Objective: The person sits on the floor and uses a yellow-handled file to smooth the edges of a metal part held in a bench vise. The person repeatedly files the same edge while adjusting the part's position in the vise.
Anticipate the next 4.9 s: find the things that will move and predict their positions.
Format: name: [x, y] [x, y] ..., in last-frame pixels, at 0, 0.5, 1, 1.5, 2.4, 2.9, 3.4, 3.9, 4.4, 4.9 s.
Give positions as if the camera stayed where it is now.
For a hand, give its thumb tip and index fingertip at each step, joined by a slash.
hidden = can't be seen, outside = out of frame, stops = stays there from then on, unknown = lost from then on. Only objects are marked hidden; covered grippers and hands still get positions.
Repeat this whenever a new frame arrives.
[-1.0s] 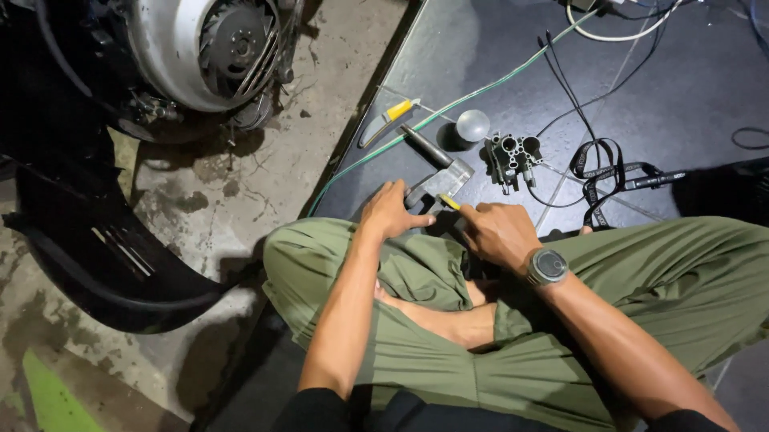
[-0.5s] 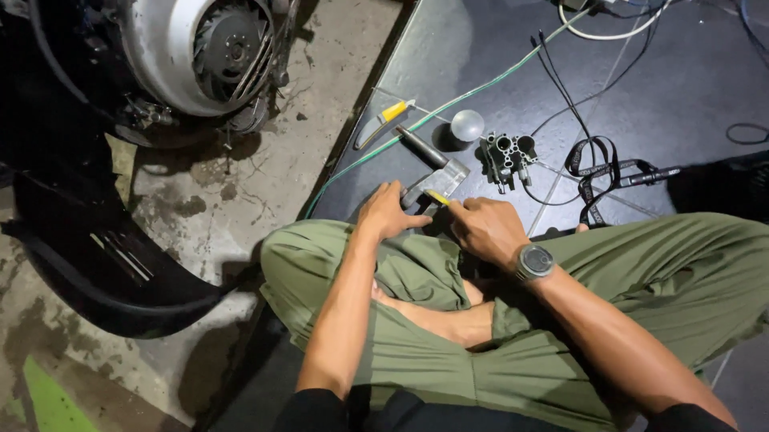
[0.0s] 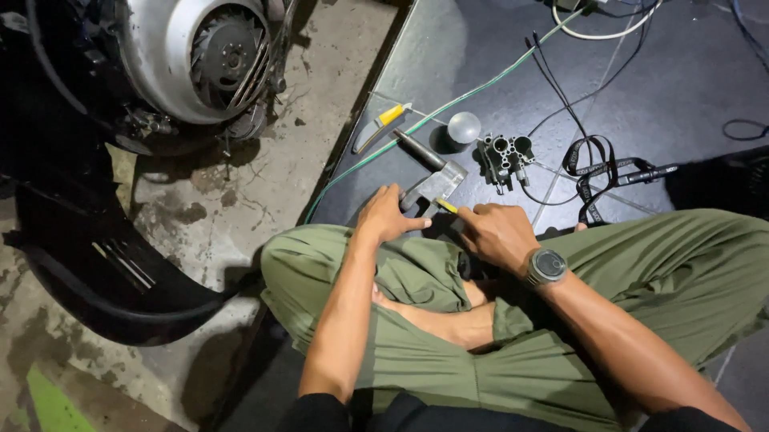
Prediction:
yellow-handled file: [448, 206] [469, 207] [451, 206] [450, 206] [443, 203] [447, 207] [444, 204] stops
right hand: [466, 233]/[471, 220] [487, 221]/[492, 216] [470, 224]/[472, 218] [467, 224]/[473, 222] [456, 228]/[467, 221] [465, 224]/[472, 218] [461, 226]/[467, 216] [459, 223]/[467, 218] [461, 221]/[463, 215] [466, 220]/[461, 213]

